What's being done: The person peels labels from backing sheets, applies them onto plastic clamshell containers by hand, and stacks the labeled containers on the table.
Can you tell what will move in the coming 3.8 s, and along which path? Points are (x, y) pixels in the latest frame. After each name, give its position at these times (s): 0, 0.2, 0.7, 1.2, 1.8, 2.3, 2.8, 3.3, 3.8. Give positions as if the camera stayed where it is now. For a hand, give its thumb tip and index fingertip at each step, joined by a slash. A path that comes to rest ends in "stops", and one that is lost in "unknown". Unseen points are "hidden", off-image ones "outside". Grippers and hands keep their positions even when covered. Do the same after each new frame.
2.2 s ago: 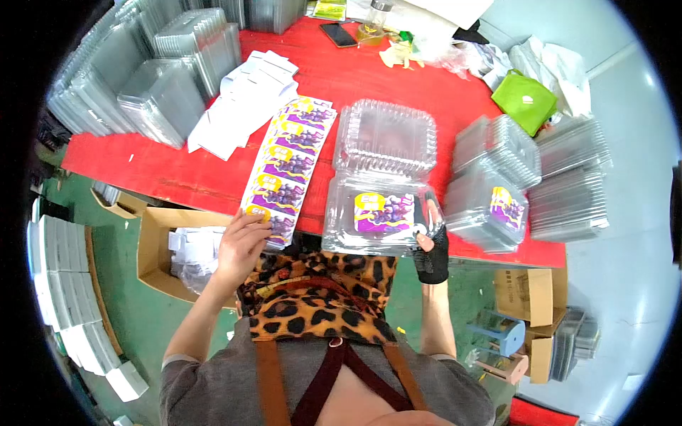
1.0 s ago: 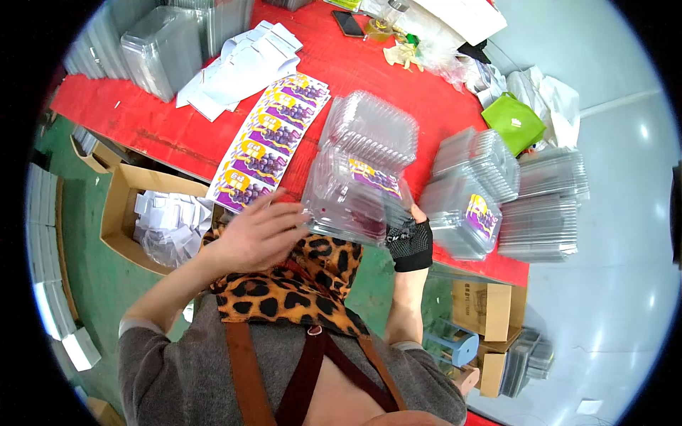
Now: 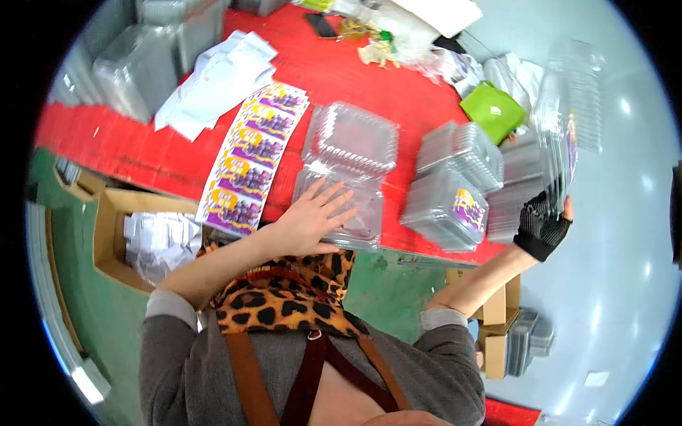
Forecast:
labeled clear clamshell containers: (563, 128) (566, 152) (469, 185) (449, 183) stops
purple and yellow grape label: (231, 211) (231, 211) (231, 211) (233, 211) (232, 211) (229, 210) (255, 213) (256, 202) (255, 202)
left hand: (335, 249)/(355, 209) (338, 250)/(358, 210) (293, 236)/(306, 209) (201, 218)/(187, 219) (202, 212)/(197, 218) (199, 212)/(201, 219) (223, 227)/(234, 233) (244, 238)/(249, 241) (249, 243)/(251, 237)
right hand: (568, 195)/(556, 175) (557, 219)/(550, 208) (498, 230)/(493, 223) (476, 233)/(486, 227) (395, 225)/(396, 216) (340, 225)/(338, 217) (308, 229)/(303, 220) (256, 238)/(252, 230) (259, 241)/(258, 234)

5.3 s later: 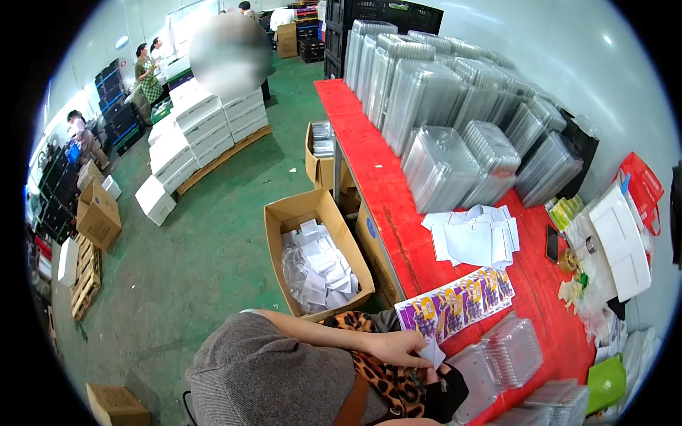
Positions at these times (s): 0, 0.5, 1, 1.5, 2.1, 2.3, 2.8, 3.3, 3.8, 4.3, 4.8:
sheet of grape labels: (460, 304) (460, 309) (458, 312) (461, 318) (462, 336) (460, 341) (444, 331) (459, 334) (456, 336) (460, 333) (467, 330)
purple and yellow grape label: (434, 354) (502, 403) (478, 388) (475, 388) (470, 390) (470, 390) (470, 390) (470, 390) (470, 390) (472, 390) (485, 384)
purple and yellow grape label: hidden (451, 318) (450, 320) (452, 329) (448, 353) (445, 358) (427, 369) (487, 425) outside outside outside
purple and yellow grape label: hidden hidden (462, 308) (464, 314) (461, 337) (462, 340) (434, 344) (475, 303) (467, 308) (471, 301) (476, 299)
purple and yellow grape label: hidden hidden (475, 295) (477, 301) (476, 323) (478, 326) (450, 324) hidden hidden hidden hidden
purple and yellow grape label: hidden hidden hidden (490, 287) (492, 309) (493, 312) (466, 309) hidden hidden hidden hidden
left hand: (430, 365)/(425, 368) (423, 335)/(420, 343) (426, 335)/(423, 342) (428, 346)/(431, 351) (433, 360)/(433, 361) (430, 367)/(426, 366) (414, 369)/(429, 375) (444, 350)/(441, 350) (443, 361)/(442, 354) (449, 352)/(448, 349) (457, 341)/(460, 338)
right hand: (432, 371)/(441, 365) (500, 405)/(506, 402) (469, 401)/(478, 392) (456, 393)/(469, 384) (476, 420)/(484, 419) (461, 406)/(472, 401) (428, 384)/(437, 372) outside outside outside outside

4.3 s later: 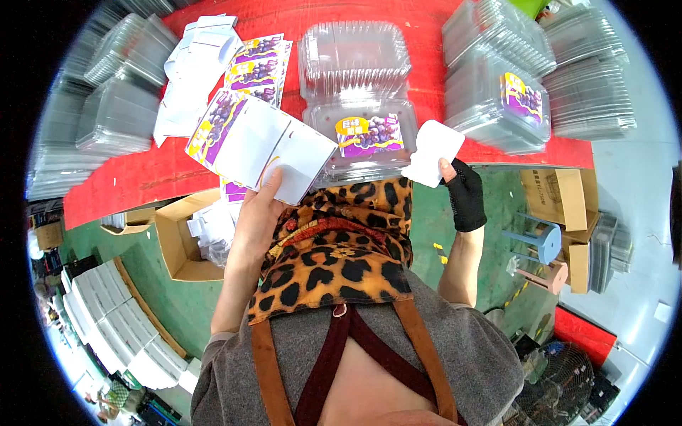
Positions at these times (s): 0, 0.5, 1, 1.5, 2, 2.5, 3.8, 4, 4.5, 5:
sheet of grape labels: (259, 144) (252, 138) (242, 108) (247, 112) (252, 119) (258, 126) (240, 132) (239, 128) (233, 133) (235, 128)
clear clamshell container: (357, 101) (365, 97) (365, 82) (361, 85) (364, 87) (368, 90) (337, 99) (336, 98) (352, 94) (353, 95)
clear clamshell container: hidden hidden (360, 104) (360, 104) (360, 104) (366, 104) (329, 113) (329, 113) (329, 115) (300, 133)
purple and yellow grape label: (369, 135) (371, 115) hidden hidden hidden hidden hidden hidden hidden hidden
purple and yellow grape label: (433, 153) (469, 147) (399, 153) (361, 139) (366, 140) (370, 134) (370, 134) (370, 134) (368, 113) (348, 125)
left hand: (275, 170)/(284, 160) (257, 161)/(267, 144) (250, 115)/(285, 98) (253, 116)/(292, 98) (263, 129)/(295, 110) (271, 137)/(302, 117) (277, 151)/(297, 132) (277, 149)/(299, 131) (271, 153)/(293, 136) (277, 142)/(291, 127)
right hand: (442, 160)/(434, 156) (478, 155)/(459, 143) (412, 176)/(410, 163) (376, 160)/(364, 144) (366, 175)/(368, 134) (434, 162)/(434, 158) (440, 166)/(432, 159) (445, 166)/(434, 157) (427, 148)/(419, 142) (429, 145)/(421, 143)

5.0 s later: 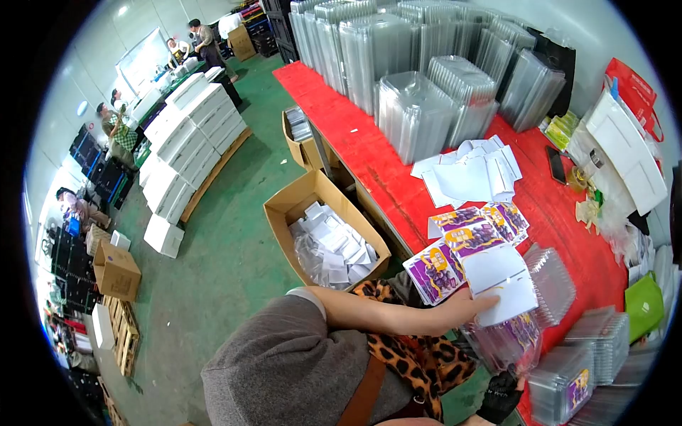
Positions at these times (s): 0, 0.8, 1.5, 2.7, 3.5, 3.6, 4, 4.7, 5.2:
sheet of grape labels: (485, 259) (493, 317) (503, 303) (521, 286) (514, 296) (513, 297) (510, 296) (463, 288) (459, 281)
clear clamshell container: (527, 311) (537, 319) (537, 319) (545, 329) (544, 324) (544, 324) (542, 321) (527, 313) (533, 313)
clear clamshell container: (522, 316) hidden hidden (540, 328) (541, 326) (541, 326) (540, 325) (537, 323) (544, 323)
clear clamshell container: hidden hidden hidden (527, 332) (523, 323) (523, 323) (525, 321) (520, 314) (526, 315)
purple and yellow grape label: hidden (542, 341) (542, 341) hidden hidden hidden hidden (516, 331) (511, 336)
purple and yellow grape label: hidden (495, 303) (488, 320) (505, 349) (502, 342) (502, 342) (512, 334) hidden hidden
purple and yellow grape label: hidden (509, 266) (520, 277) hidden hidden hidden hidden hidden hidden
left hand: (499, 299)/(498, 294) (485, 338)/(495, 322) (489, 345)/(496, 342) (504, 276)/(518, 282) unknown
right hand: (515, 372)/(511, 366) (495, 368)/(495, 369) (497, 346)/(508, 330) (500, 370)/(510, 356) (513, 381)/(518, 379) (510, 386)/(511, 384) (519, 385)/(511, 379) (527, 349)/(521, 339) (519, 358)/(538, 340)

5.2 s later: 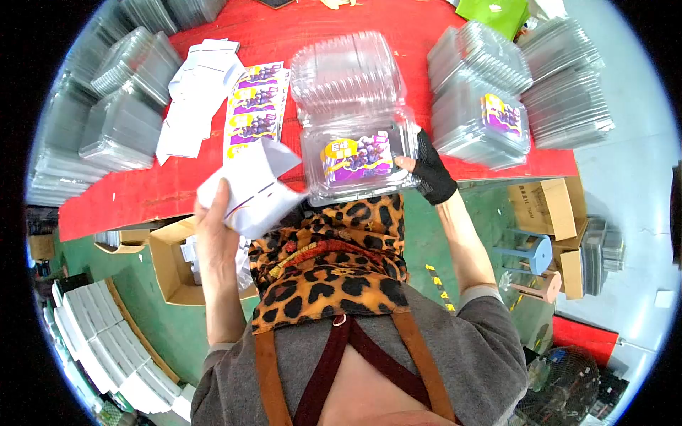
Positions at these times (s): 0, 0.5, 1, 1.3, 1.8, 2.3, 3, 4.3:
sheet of grape labels: (250, 190) (253, 157) (312, 165) (338, 173) (315, 205) (282, 215) (318, 201) (180, 167)
clear clamshell container: (354, 117) (497, 61) (482, 96) stops
clear clamshell container: (354, 120) (497, 64) hidden hidden hidden hidden hidden hidden
clear clamshell container: (354, 124) (497, 68) hidden hidden hidden hidden hidden hidden
purple and yellow grape label: (357, 158) (504, 98) (505, 115) stops
purple and yellow grape label: hidden (244, 148) (311, 162) (335, 178) (323, 220) (361, 146) (369, 149) (369, 149)
purple and yellow grape label: hidden (227, 106) (300, 117) (335, 129) (310, 189) (312, 187) (316, 183) (424, 176)
left hand: (218, 183)/(223, 170) (263, 206)/(259, 183) (304, 218)/(310, 200) (328, 228)/(338, 210) (308, 239)/(319, 228) (280, 233)/(280, 212) (316, 225)/(318, 210) (336, 177)/(348, 123)
right hand: (397, 160)/(398, 124) (539, 105)/(533, 83) (536, 124)/(544, 121) (369, 222)/(354, 185) (351, 223)/(343, 208) (380, 162)/(369, 148) (344, 207)/(333, 180) (437, 177)/(429, 168)

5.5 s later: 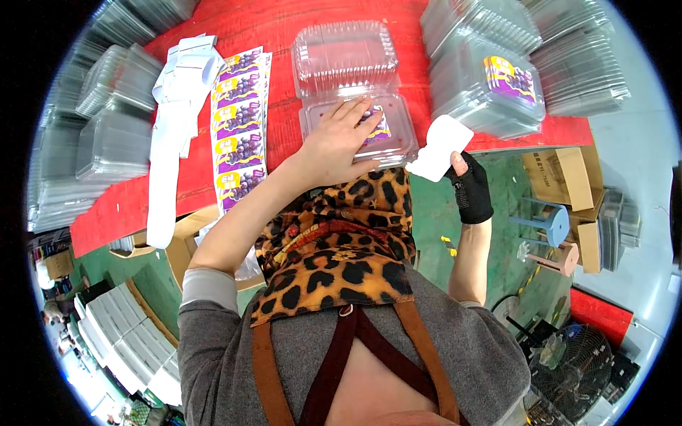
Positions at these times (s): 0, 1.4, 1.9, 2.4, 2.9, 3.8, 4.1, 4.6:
clear clamshell container: (352, 98) (355, 99) (358, 84) (356, 82) (356, 82) (355, 82) stops
purple and yellow grape label: (439, 148) (447, 164) (384, 155) (355, 126) (353, 124) (354, 127) (353, 117) (356, 110)
left hand: (376, 168)/(383, 114) (364, 160)/(366, 106) (367, 105)/(360, 84) (363, 101)/(361, 83) (362, 99)/(356, 79) (362, 99)/(357, 81) (359, 98)/(356, 79) (359, 104)/(354, 78)
right hand: (455, 153)/(441, 145) (462, 170)/(454, 160) (400, 173)/(398, 159) (371, 146)/(359, 133) (340, 167)/(335, 140) (421, 157)/(418, 150) (427, 151)/(421, 143) (413, 106)/(389, 106)

